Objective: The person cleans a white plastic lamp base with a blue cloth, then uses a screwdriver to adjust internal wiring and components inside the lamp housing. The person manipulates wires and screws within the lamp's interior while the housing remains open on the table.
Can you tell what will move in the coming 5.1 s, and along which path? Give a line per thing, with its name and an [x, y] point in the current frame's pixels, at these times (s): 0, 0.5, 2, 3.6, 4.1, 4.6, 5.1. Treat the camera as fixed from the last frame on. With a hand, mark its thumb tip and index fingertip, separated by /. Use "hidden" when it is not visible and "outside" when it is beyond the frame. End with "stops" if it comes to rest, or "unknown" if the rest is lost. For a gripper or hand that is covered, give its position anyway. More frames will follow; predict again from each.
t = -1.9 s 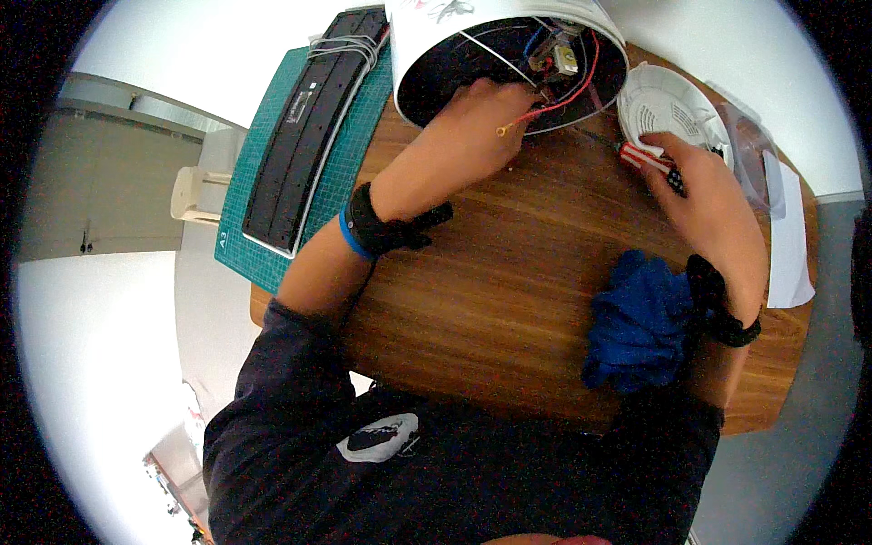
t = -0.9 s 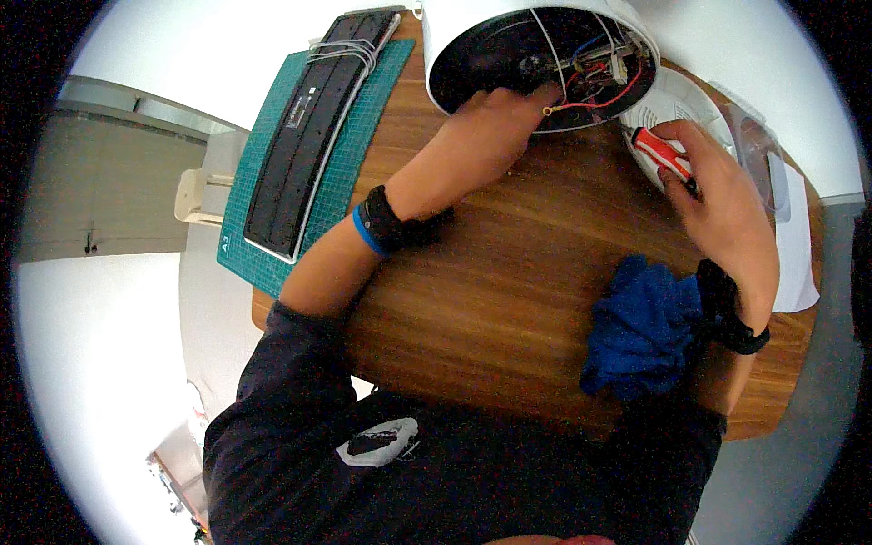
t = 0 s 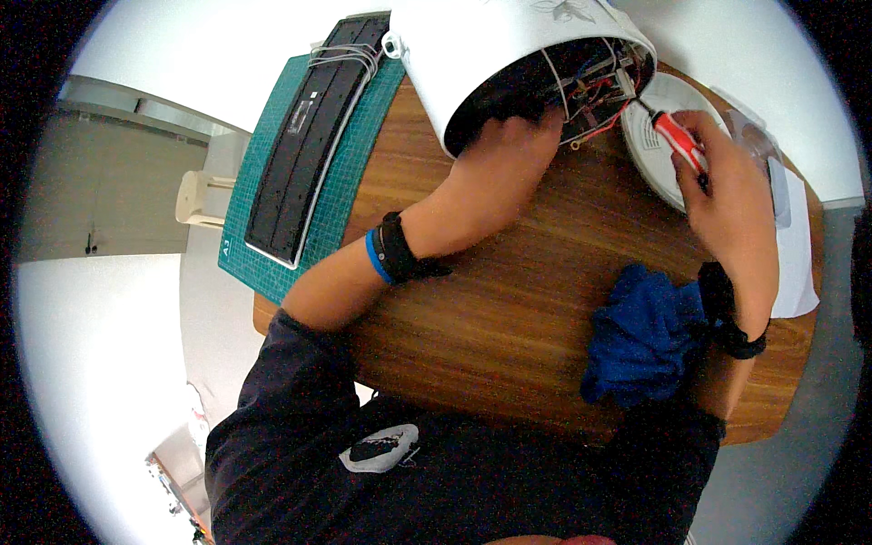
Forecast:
white cylindrical lamp housing: [525, 60] [496, 55] [486, 59] stops
screwdriver with stars-and-stripes handle: [668, 128] [628, 152] [605, 158] [606, 145] stops
left hand: [527, 153]/[551, 115] [504, 130]/[519, 103] [516, 117]/[531, 88] [515, 116]/[520, 97] stops
right hand: [686, 156]/[681, 123] [642, 175]/[646, 143] [623, 188]/[616, 145] [629, 173]/[617, 133] [629, 181]/[622, 134] stops

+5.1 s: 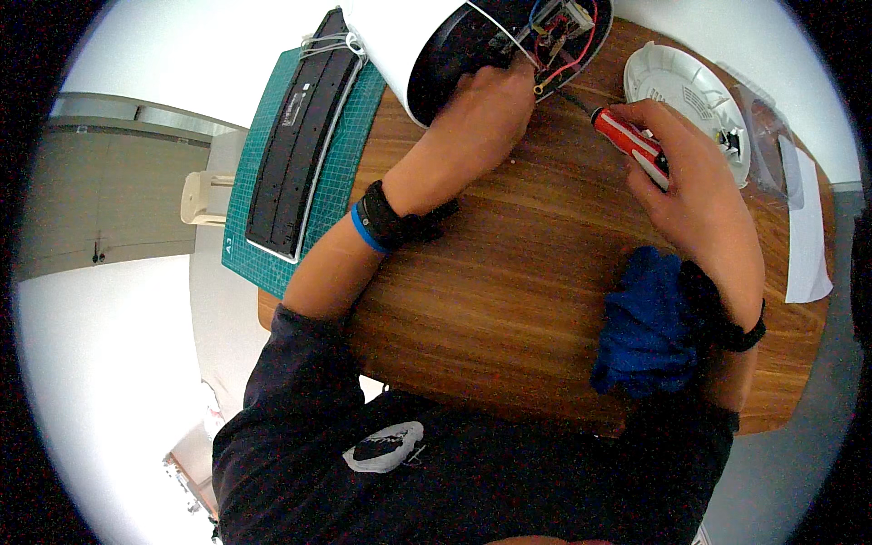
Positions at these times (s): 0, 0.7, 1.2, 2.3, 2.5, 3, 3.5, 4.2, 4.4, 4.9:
left hand: [516, 96]/[520, 78] [515, 98]/[519, 78] [514, 97]/[520, 76] [527, 94]/[527, 70] [526, 95]/[527, 70] [529, 93]/[532, 68] stops
right hand: [636, 161]/[624, 113] [632, 163]/[629, 117] [626, 161]/[619, 110] [626, 156]/[615, 116] [633, 150]/[623, 99] [638, 143]/[629, 102] [644, 136]/[633, 99] [633, 140]/[629, 103] [643, 139]/[628, 97] [633, 138]/[632, 110]

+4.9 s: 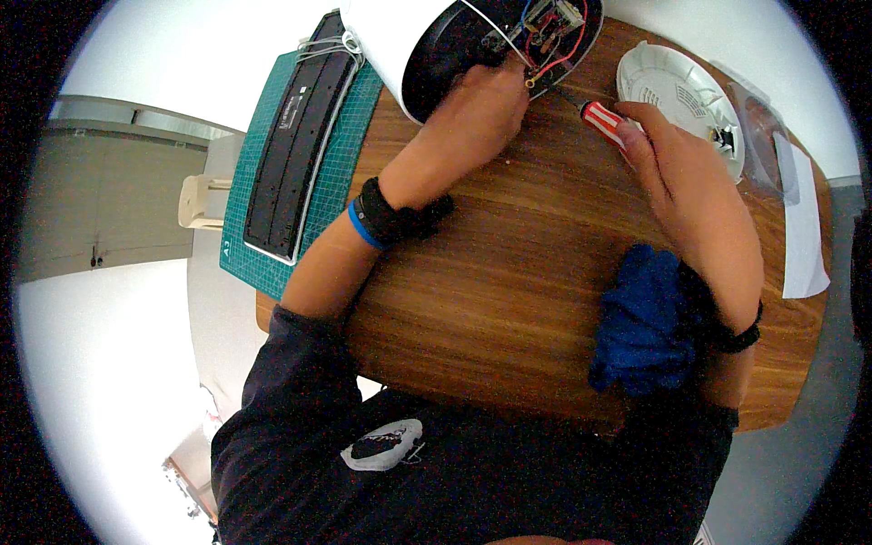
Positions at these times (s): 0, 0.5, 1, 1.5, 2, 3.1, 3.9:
right hand: [627, 137]/[626, 109] [640, 139]/[623, 97] [625, 134]/[632, 107] [643, 137]/[615, 89] [637, 135]/[614, 87] [629, 144]/[636, 116] [642, 130]/[643, 94]

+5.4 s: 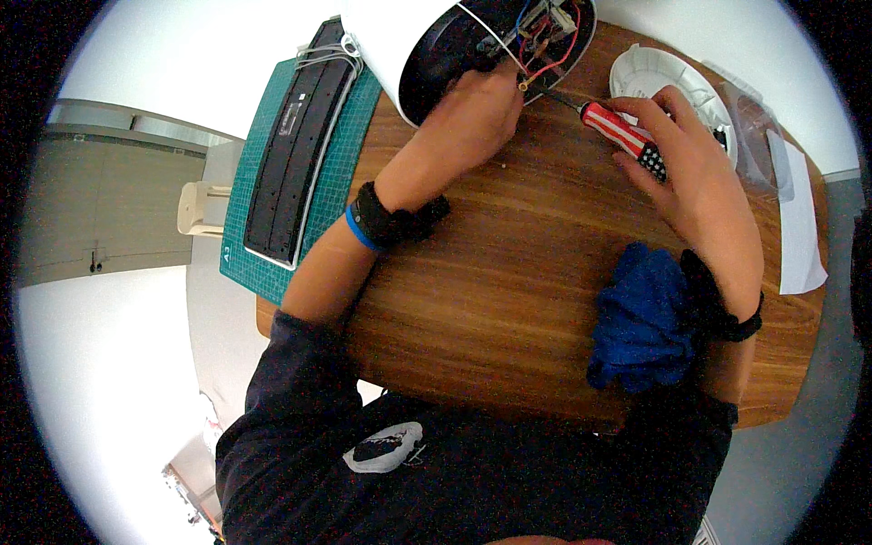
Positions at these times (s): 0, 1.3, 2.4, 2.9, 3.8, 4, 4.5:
screwdriver with stars-and-stripes handle: [602, 120] [614, 159] [619, 178] [624, 185] [588, 192] stops
white wire with metal plate: [493, 33] [507, 82] [502, 84] [493, 85] [513, 94] [519, 96] [531, 100]
left hand: [517, 92]/[521, 68] [534, 110]/[531, 80] [564, 120]/[553, 126] [552, 113]/[546, 120] [577, 126]/[578, 123] [583, 133]/[586, 122] [597, 144]/[591, 128]
right hand: [628, 152]/[631, 109] [642, 194]/[646, 158] [650, 212]/[646, 170] [652, 208]/[651, 171] [600, 146]/[604, 114] [599, 148]/[602, 121] [610, 143]/[613, 121]

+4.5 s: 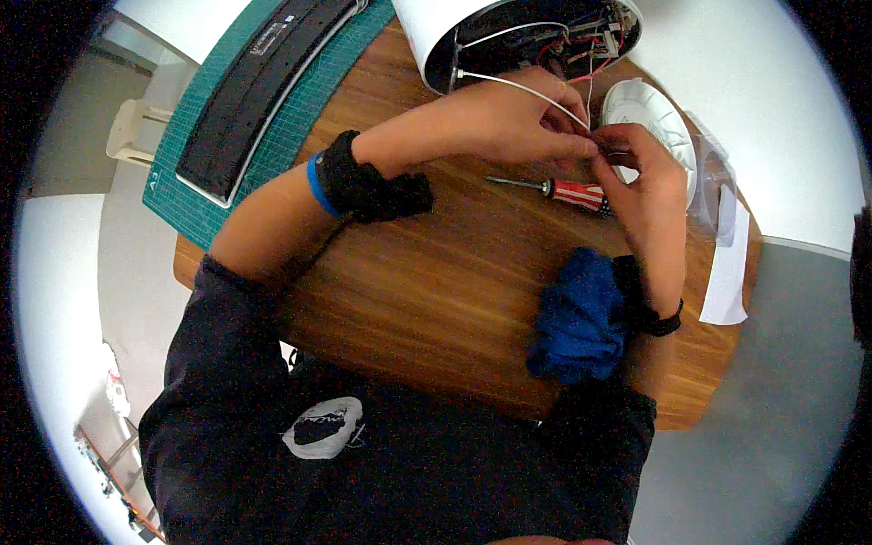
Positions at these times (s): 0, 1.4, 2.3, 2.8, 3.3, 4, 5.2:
left hand: [581, 150]/[576, 134] [592, 132]/[598, 121] [586, 138]/[592, 128] [598, 139]/[593, 129] [591, 148]/[587, 137] [588, 146]/[582, 137] [590, 156]/[590, 140]
right hand: [591, 153]/[601, 135] [598, 148]/[605, 131] [600, 150]/[605, 131] [613, 146]/[617, 128] [600, 154]/[607, 140] [598, 158]/[607, 144] [598, 161]/[604, 145]

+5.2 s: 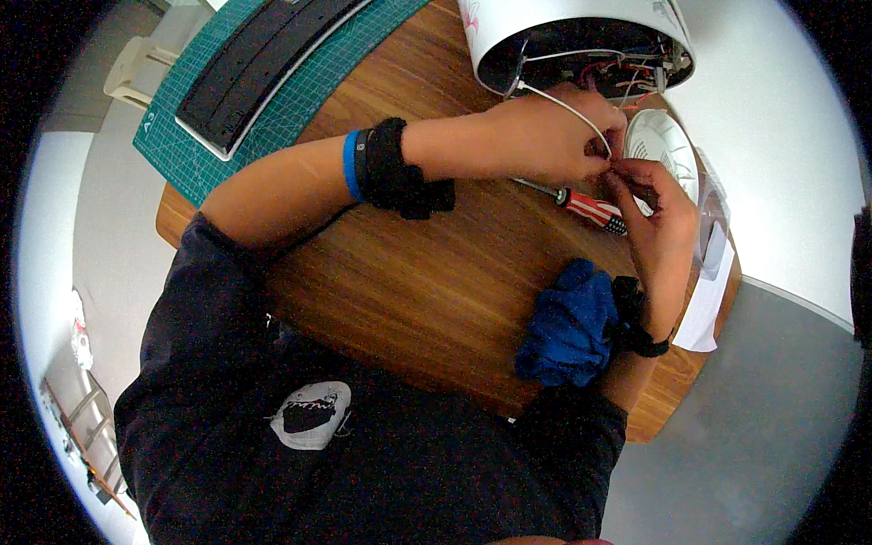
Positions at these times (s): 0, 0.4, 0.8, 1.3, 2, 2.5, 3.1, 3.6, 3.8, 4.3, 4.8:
white wire with metal plate: [575, 112] [575, 113] [573, 112] [572, 110] [568, 131] [551, 129] [595, 187] [595, 188] [594, 190] [590, 197] [587, 196]
left hand: [608, 174]/[610, 158] [606, 170]/[610, 157] [604, 173]/[602, 158] [599, 172]/[602, 158] [590, 208]/[584, 179] [594, 246]/[591, 226] [619, 178]/[623, 166] [622, 174]/[621, 162] [623, 172]/[618, 160] [620, 172]/[616, 162] [619, 170]/[616, 167]
right hand: [613, 180]/[621, 166] [618, 180]/[624, 165] [613, 178]/[621, 164] [619, 183]/[626, 167] [606, 201]/[612, 188] [616, 215]/[625, 187] [635, 187]/[650, 168] [634, 182]/[651, 167] [638, 182]/[649, 168] [631, 181]/[646, 167] [638, 177]/[640, 159]

